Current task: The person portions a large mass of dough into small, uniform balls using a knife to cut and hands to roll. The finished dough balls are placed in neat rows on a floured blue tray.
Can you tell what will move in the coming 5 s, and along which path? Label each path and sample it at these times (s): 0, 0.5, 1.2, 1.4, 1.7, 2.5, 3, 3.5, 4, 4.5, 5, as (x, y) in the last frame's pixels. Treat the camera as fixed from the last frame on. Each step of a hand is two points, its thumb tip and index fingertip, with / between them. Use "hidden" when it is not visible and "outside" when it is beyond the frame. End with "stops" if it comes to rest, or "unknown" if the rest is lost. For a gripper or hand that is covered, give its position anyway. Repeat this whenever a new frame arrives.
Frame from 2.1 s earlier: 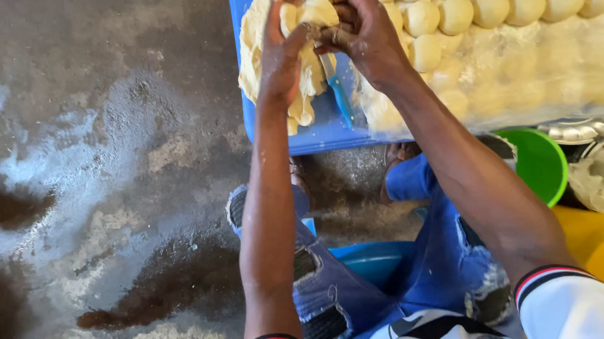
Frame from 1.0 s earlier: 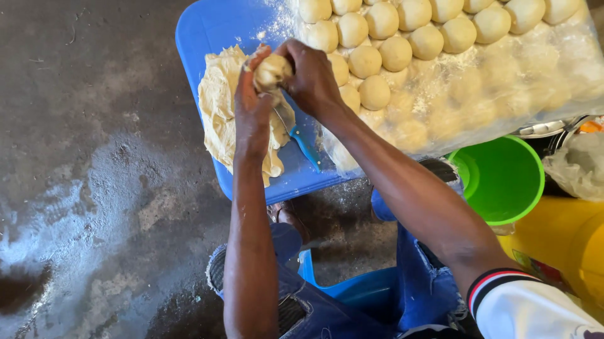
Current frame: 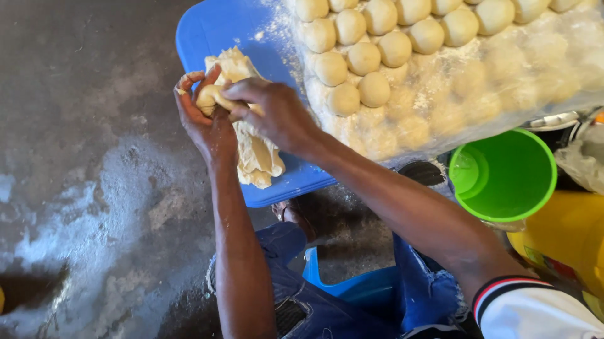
small pale dough ball: (213, 98) (239, 91) (228, 92) (229, 87) (236, 90) (250, 83) (255, 87) (247, 88) (231, 82) (229, 82) (258, 83)
left hand: (223, 91)/(202, 71) (246, 91)/(233, 74) (238, 87)/(224, 68) (229, 90)/(221, 70) (244, 90)/(225, 69) (255, 81)/(243, 58) (260, 87)/(246, 60) (254, 89)/(240, 66) (235, 84)/(223, 68) (236, 84)/(222, 69) (260, 85)/(253, 63)
right hand: (230, 113)/(225, 86) (252, 92)/(252, 72) (248, 100)/(243, 83) (246, 95)/(250, 73) (248, 93)/(247, 73) (261, 83)/(265, 65) (265, 85)/(272, 72) (264, 88)/(268, 73) (260, 113)/(254, 101) (270, 75)/(269, 75) (265, 91)/(276, 77)

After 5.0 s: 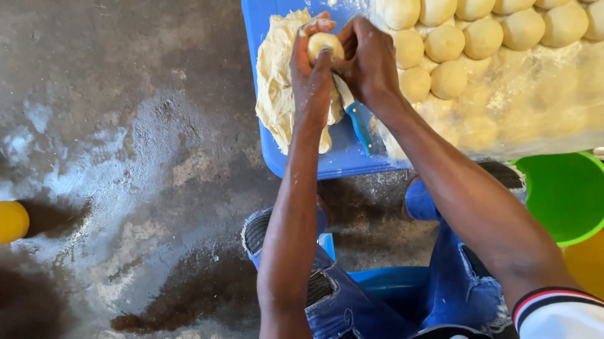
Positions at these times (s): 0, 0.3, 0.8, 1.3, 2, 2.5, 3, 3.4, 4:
knife with blue handle: (350, 106) (350, 106) (350, 106) (350, 106) (350, 106) (350, 106) (350, 106) (387, 95) (335, 85)
small pale dough ball: (325, 48) (324, 40) (327, 41) (329, 36) (411, 52) (476, 71) (477, 61) stops
left hand: (326, 51)/(325, 25) (324, 45)/(313, 15) (328, 44)/(319, 20) (334, 35)/(329, 5) (389, 45)/(374, 14) (380, 46)/(366, 20) (302, 29)/(299, 19) (331, 97)/(338, 57) (299, 96)/(291, 79)
right hand: (327, 59)/(344, 46) (333, 43)/(343, 25) (333, 42)/(344, 24) (338, 49)/(350, 28) (402, 69)/(427, 33) (468, 85)/(497, 57) (371, 102)/(381, 76) (361, 113)/(375, 106) (333, 112)/(338, 75)

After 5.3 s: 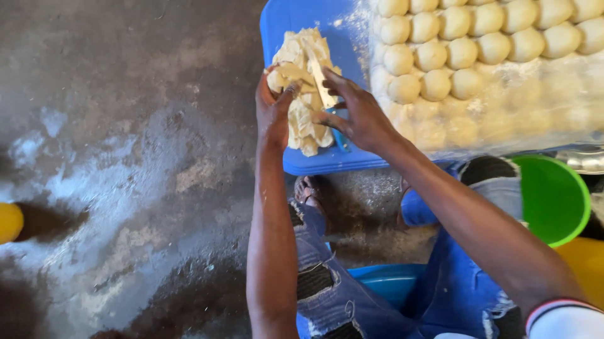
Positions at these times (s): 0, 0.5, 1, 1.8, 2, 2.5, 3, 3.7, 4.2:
small pale dough ball: (286, 78) (311, 57) (306, 51) (316, 42) (311, 46) (320, 44) (315, 41) (307, 42) (298, 49)
left hand: (294, 84)/(281, 62) (310, 68)/(307, 44) (309, 35)/(301, 6) (320, 44)/(317, 19) (317, 40)/(311, 26) (323, 51)/(319, 30) (311, 44)/(310, 17) (304, 46)/(296, 18) (309, 47)/(303, 25)
right hand: (318, 119)/(326, 73) (327, 55)/(333, 35) (310, 69)/(315, 52) (320, 58)/(327, 44) (325, 45)/(326, 28) (326, 53)/(333, 41) (326, 48)/(330, 35) (312, 57)/(325, 37) (312, 62)/(319, 44)

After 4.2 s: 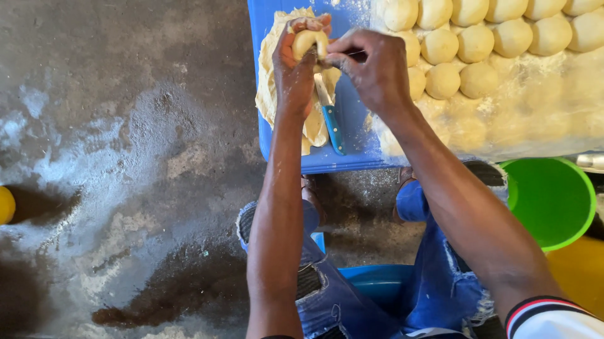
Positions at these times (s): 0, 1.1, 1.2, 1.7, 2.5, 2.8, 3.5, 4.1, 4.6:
small pale dough ball: (310, 46) (326, 41) (339, 37) (337, 52) (301, 29) (325, 50) (332, 33) (333, 42) (422, 51)
left hand: (321, 42)/(315, 18) (334, 40)/(327, 16) (342, 49)/(335, 18) (335, 51)/(335, 20) (306, 32)/(290, 16) (326, 47)/(322, 28) (333, 37)/(327, 7) (301, 32)/(320, 21) (364, 36)/(363, 18)
right hand: (325, 61)/(333, 42) (340, 55)/(349, 43) (343, 51)/(355, 34) (347, 52)/(357, 39) (333, 69)/(332, 56) (355, 40)/(364, 38) (347, 45)/(355, 36) (340, 58)/(353, 30) (411, 64)/(438, 29)

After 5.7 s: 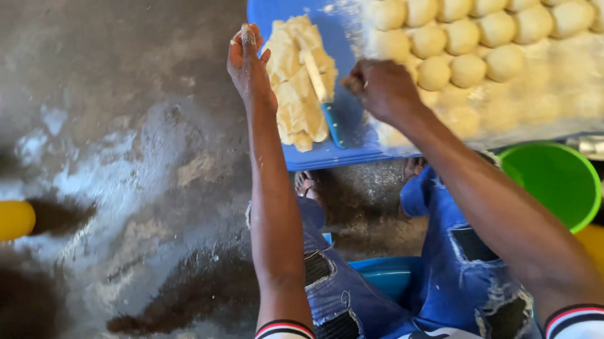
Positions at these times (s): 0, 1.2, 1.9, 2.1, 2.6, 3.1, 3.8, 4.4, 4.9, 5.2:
knife with blue handle: (326, 102) (315, 130) (285, 168) (306, 92) (351, 89) stops
small pale dough ball: hidden (268, 96) (204, 73) (258, 73) (302, 51) (307, 35) (318, 22) (299, 36) (286, 38) (308, 32)
left hand: (246, 33)/(253, 29) (261, 100)/(241, 68) (210, 79)/(190, 66) (261, 77)/(243, 49) (302, 58)/(291, 40) (305, 29)/outside (326, 16)/outside (302, 33)/outside (294, 37)/(291, 13) (316, 37)/(304, 16)
right hand: (350, 85)/(357, 83) (329, 151)/(326, 122) (297, 164)/(292, 160) (298, 107)/(302, 72) (306, 56)/(308, 34) (316, 56)/(314, 41) (324, 43)/(317, 28) (313, 49)/(320, 35) (305, 45)/(306, 38) (306, 39)/(317, 21)

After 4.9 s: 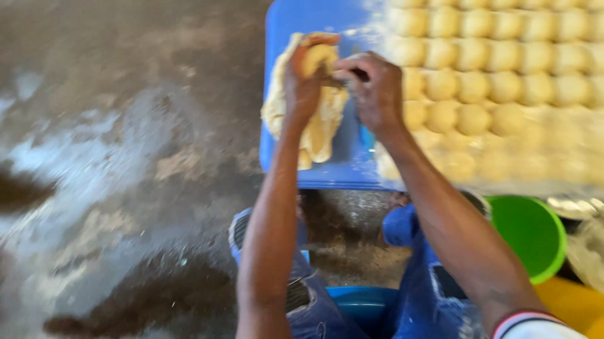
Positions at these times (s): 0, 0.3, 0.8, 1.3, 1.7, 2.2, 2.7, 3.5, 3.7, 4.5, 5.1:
small pale dough ball: (319, 60) (341, 60) (344, 59) (345, 62) (339, 67) (351, 58) (356, 66) (358, 65) (337, 78) (540, 125) hidden
left hand: (327, 61)/(329, 38) (349, 66)/(341, 43) (358, 62)/(349, 39) (356, 66)/(348, 41) (338, 67)/(340, 44) (350, 67)/(348, 41) (359, 66)/(358, 47) (344, 64)/(346, 42) (305, 54)/(332, 47) (361, 56)/(362, 49) (333, 43)/(335, 38)
right hand: (337, 72)/(339, 65) (338, 65)/(351, 51) (346, 66)/(358, 54) (348, 68)/(359, 55) (349, 78)/(359, 63) (355, 68)/(363, 54) (360, 71)/(369, 62) (358, 77)/(370, 59) (347, 91)/(363, 62) (524, 129)/(565, 115) (526, 107)/(546, 95)

